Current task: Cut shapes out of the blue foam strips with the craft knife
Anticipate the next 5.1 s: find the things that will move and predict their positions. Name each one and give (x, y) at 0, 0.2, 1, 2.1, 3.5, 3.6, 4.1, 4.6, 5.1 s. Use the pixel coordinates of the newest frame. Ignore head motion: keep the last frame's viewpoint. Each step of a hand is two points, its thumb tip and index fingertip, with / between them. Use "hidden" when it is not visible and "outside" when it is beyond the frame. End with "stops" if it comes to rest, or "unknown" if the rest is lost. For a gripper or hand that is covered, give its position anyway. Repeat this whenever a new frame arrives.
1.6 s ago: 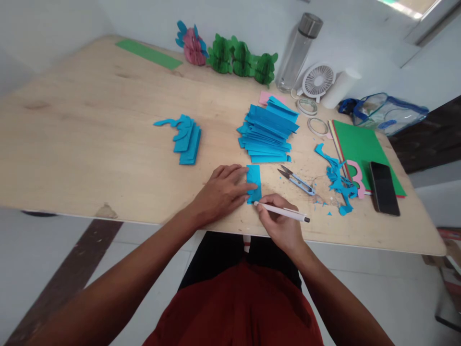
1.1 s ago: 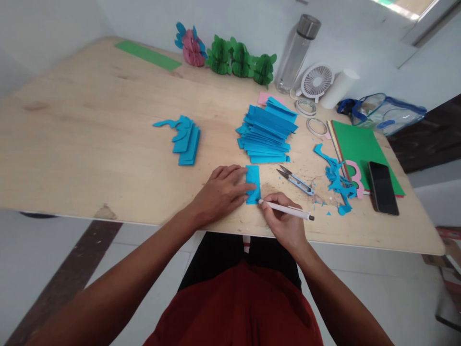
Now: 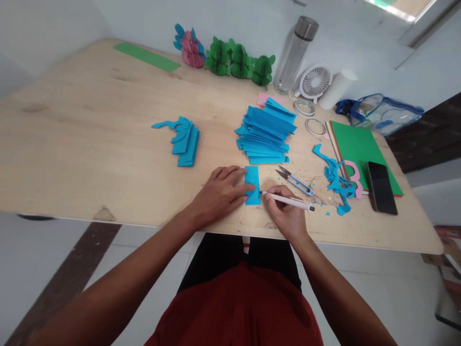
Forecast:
white pen: (287, 201) (292, 199) (274, 179) (269, 182) stops
left hand: (242, 196)/(253, 190) (243, 196)/(253, 189) (243, 197)/(249, 182) (242, 195)/(246, 183) (242, 195)/(248, 177) (241, 196)/(248, 178) (242, 196)/(249, 183) stops
right hand: (267, 196)/(267, 198) (269, 193)/(268, 194) (255, 175)/(255, 177) (251, 176)/(249, 176) (252, 178)/(248, 177) (252, 178)/(248, 177) (253, 177)/(250, 178) (254, 178)/(252, 180) (254, 179)/(252, 181)

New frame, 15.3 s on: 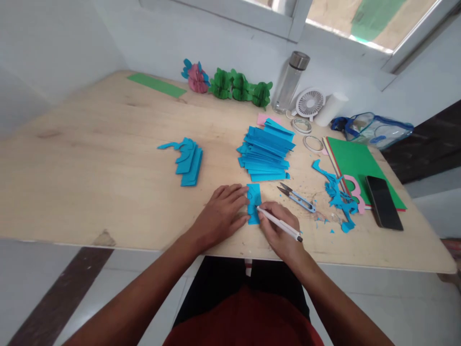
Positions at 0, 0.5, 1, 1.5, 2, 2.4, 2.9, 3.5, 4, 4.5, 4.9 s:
white pen: (279, 223) (277, 226) (284, 212) (279, 212) (277, 213) (276, 214) (278, 215) (276, 214) (278, 215) (280, 215) (282, 216)
right hand: (262, 215)/(258, 213) (261, 216)/(257, 214) (260, 209)/(260, 210) (256, 208)/(256, 209) (255, 208)/(254, 209) (256, 209)/(253, 210) (257, 209)/(255, 210) (256, 210)/(253, 210) (258, 209)/(256, 211) stops

